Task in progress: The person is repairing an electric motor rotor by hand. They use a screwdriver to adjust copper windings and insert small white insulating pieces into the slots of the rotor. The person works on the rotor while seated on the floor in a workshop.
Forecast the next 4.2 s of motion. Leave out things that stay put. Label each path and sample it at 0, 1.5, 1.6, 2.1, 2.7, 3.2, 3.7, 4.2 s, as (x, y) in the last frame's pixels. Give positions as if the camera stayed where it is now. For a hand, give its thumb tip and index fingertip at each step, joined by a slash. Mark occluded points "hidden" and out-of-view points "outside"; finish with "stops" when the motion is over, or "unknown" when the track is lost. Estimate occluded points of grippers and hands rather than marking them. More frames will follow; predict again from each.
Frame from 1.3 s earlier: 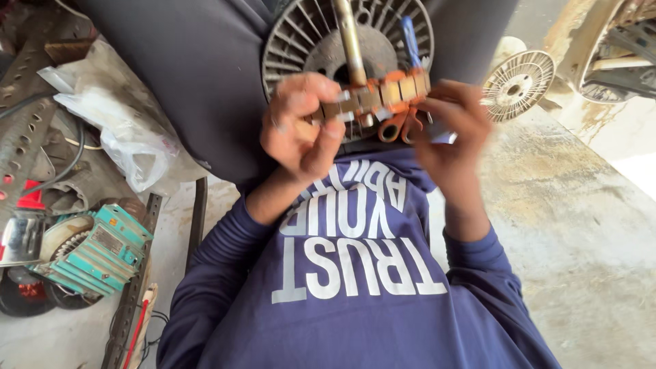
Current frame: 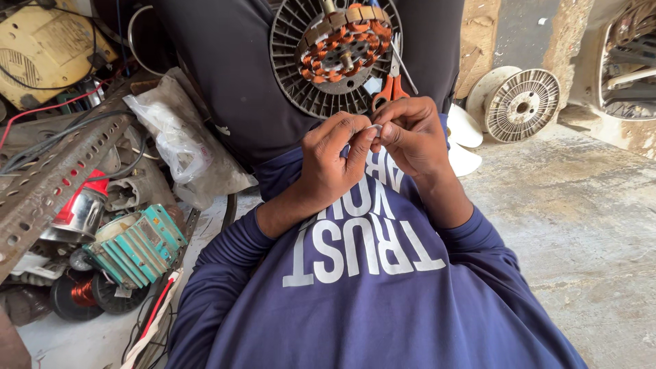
motor rotor with copper windings and shaft: (343, 46) (343, 46) (343, 46) (343, 46) (333, 54) (333, 63) (337, 70) (343, 74)
small white insulating piece: (376, 129) (378, 140) (378, 140) (368, 130) (391, 91) (378, 88) (365, 85) (357, 77)
left hand: (372, 124)/(368, 128) (373, 135)/(373, 141) (373, 135)/(372, 139) (369, 131)/(366, 130) (354, 94)/(347, 84) (353, 98)/(352, 89) (358, 101)/(355, 90) (360, 99)/(358, 87)
right hand: (386, 127)/(379, 125) (389, 142)/(384, 132) (386, 144)/(383, 132) (370, 136)/(376, 125) (395, 81)/(397, 85) (369, 75)/(375, 80) (368, 86)/(374, 86) (361, 76)/(361, 72)

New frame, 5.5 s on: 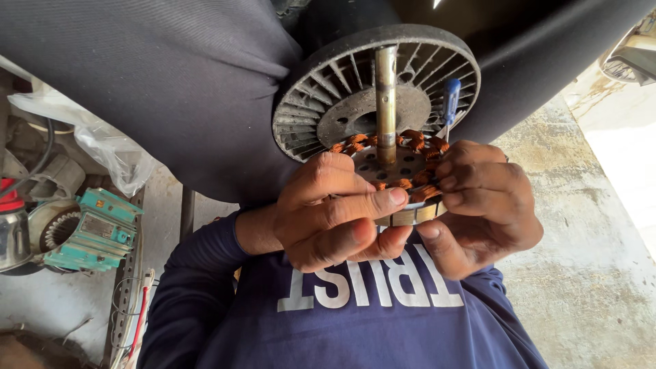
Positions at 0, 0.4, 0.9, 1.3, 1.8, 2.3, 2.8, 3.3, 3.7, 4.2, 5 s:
motor rotor with copper windings and shaft: (390, 179) (391, 182) (412, 215) (431, 190) stops
small white insulating piece: (412, 206) (416, 209) (408, 228) hidden hidden hidden hidden hidden hidden hidden hidden
small white insulating piece: hidden hidden hidden (419, 154) (421, 166) (432, 180) (414, 242) (418, 282) (424, 277) (424, 286) (424, 263)
left hand: (405, 227)/(370, 226) (407, 225)/(380, 237) (394, 234)/(367, 227) (365, 246)/(324, 261) (382, 255)/(381, 262) (408, 220)/(402, 205) (413, 254)/(409, 250) (424, 299)/(420, 289) (419, 297)/(421, 282) (424, 292)/(413, 275) (429, 288)/(420, 276)
right hand: (425, 222)/(448, 198) (421, 225)/(434, 195) (495, 222)/(534, 206) (413, 162)/(432, 153) (427, 163)/(437, 164) (442, 180)/(439, 179) (434, 231)/(423, 220) (425, 271)/(423, 259) (418, 263)/(429, 262) (428, 283)/(461, 284) (431, 258)/(429, 239)

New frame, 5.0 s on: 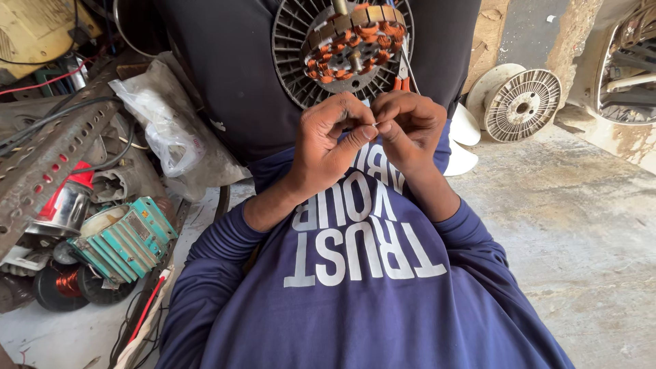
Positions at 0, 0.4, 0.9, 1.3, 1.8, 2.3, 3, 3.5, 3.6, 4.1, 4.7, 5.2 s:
motor rotor with copper windings and shaft: (353, 44) (353, 44) (346, 65) (343, 62) (345, 66) (345, 67) (335, 59) (319, 54) (318, 51) (317, 44) (327, 47) (349, 32)
small white insulating piece: (375, 125) (389, 97) (377, 88) (368, 82) (356, 74) (354, 72) (355, 77) (335, 71) (335, 72) (336, 56) (331, 59) hidden
small white insulating piece: (366, 103) (366, 103) (366, 103) (366, 103) hidden hidden hidden hidden hidden hidden hidden (356, 93)
left hand: (375, 130)/(370, 129) (364, 106)/(355, 94) (354, 91)/(351, 84) (353, 89)/(351, 73) (357, 94)/(353, 80) (356, 96)/(354, 77) (336, 79)/(317, 32) (338, 83)/(286, 13) (334, 83)/(277, 14) (333, 72)/(281, 11) (334, 74)/(283, 19) (301, 87)/(293, 58)
right hand: (383, 127)/(384, 122) (396, 92)/(398, 90) (366, 71)/(372, 69) (361, 72)/(366, 71) (360, 72)/(360, 70) (358, 72)/(357, 67) (354, 79)/(352, 69) (351, 83)/(375, 67) (356, 90)/(378, 71) (355, 88)/(380, 64) (361, 59)/(368, 42) (362, 105)/(359, 90)

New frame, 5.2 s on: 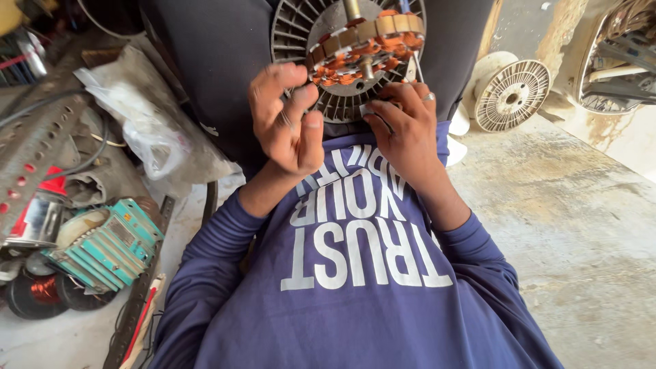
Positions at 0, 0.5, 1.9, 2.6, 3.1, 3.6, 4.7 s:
motor rotor with copper windings and shaft: (363, 48) (363, 48) (363, 48) (363, 48) (363, 48) (363, 48) (359, 65)
small white insulating piece: (366, 109) (367, 130) (402, 154) (391, 156) (398, 152) (394, 128) (377, 71)
left hand: (315, 111)/(309, 82) (368, 136)/(362, 131) (405, 154)/(400, 155) (398, 154)/(391, 154) (404, 155)/(392, 154) (390, 131)/(383, 127) (369, 95)/(372, 77)
right hand: (368, 117)/(368, 103) (373, 130)/(373, 124) (398, 168)/(406, 148) (398, 158)/(398, 145) (409, 154)/(403, 141) (386, 138)/(392, 121) (381, 69)/(387, 72)

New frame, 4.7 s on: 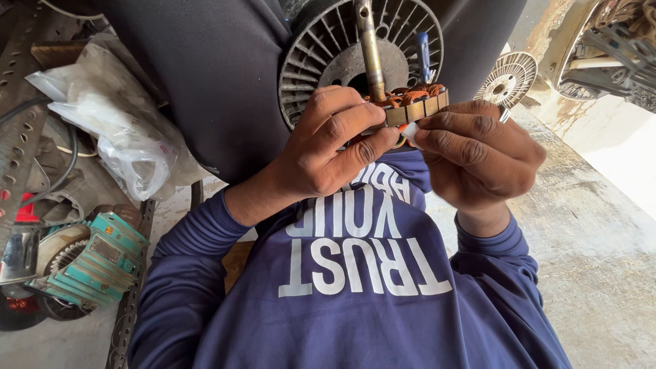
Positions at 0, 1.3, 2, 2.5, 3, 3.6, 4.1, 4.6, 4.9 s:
motor rotor with copper windings and shaft: (384, 111) (374, 135) (400, 137) (403, 128) (399, 124) (399, 114) (401, 111) (399, 120) (391, 120)
small white insulating piece: (410, 130) (412, 170) (447, 152) (436, 146) (427, 146) (424, 137) (421, 137) (414, 148) (410, 154)
left hand: (394, 145)/(403, 134) (408, 194)/(382, 173) (410, 143)/(431, 136) (407, 154)/(415, 118) (405, 144)/(410, 117) (407, 131)/(399, 115) (410, 129)/(407, 111) (399, 145)/(400, 115) (402, 159)/(388, 127)
right hand: (414, 127)/(421, 132) (414, 172)/(419, 166) (454, 145)/(462, 155) (441, 139)/(447, 146) (440, 144)/(436, 146) (426, 137)/(438, 140) (418, 135)/(436, 134) (413, 135)/(423, 131) (420, 155)/(431, 126)

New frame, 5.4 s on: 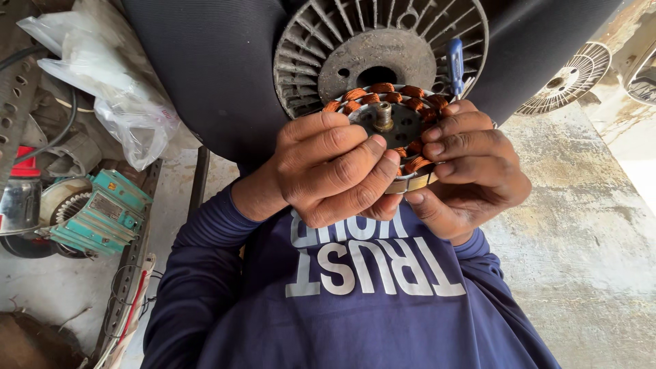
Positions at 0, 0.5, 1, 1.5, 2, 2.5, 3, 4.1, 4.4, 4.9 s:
motor rotor with copper windings and shaft: (384, 138) (384, 139) (418, 130) (432, 151) (411, 125) (419, 116) (423, 116) (432, 124) (431, 119) (438, 129)
blue-handled screwdriver: (457, 87) (457, 87) (457, 87) (487, 70) (614, 143) (618, 191) (593, 223) (609, 215) (535, 240) outside
left hand: (393, 191)/(398, 156) (394, 187)/(397, 156) (411, 204)/(413, 178) (456, 171)/(458, 137) (443, 179)/(429, 110) (435, 146)/(434, 98) (433, 146)/(437, 99) (439, 149)/(438, 102) (442, 144)/(443, 96) (425, 164)/(416, 101)
right hand: (414, 196)/(441, 170) (413, 187)/(430, 166) (438, 209)/(478, 139) (488, 109)/(516, 78) (539, 160)/(562, 144) (544, 182)/(555, 165) (514, 179)/(533, 181) (523, 175)/(547, 174) (492, 180)/(488, 163) (578, 185)/(589, 166)

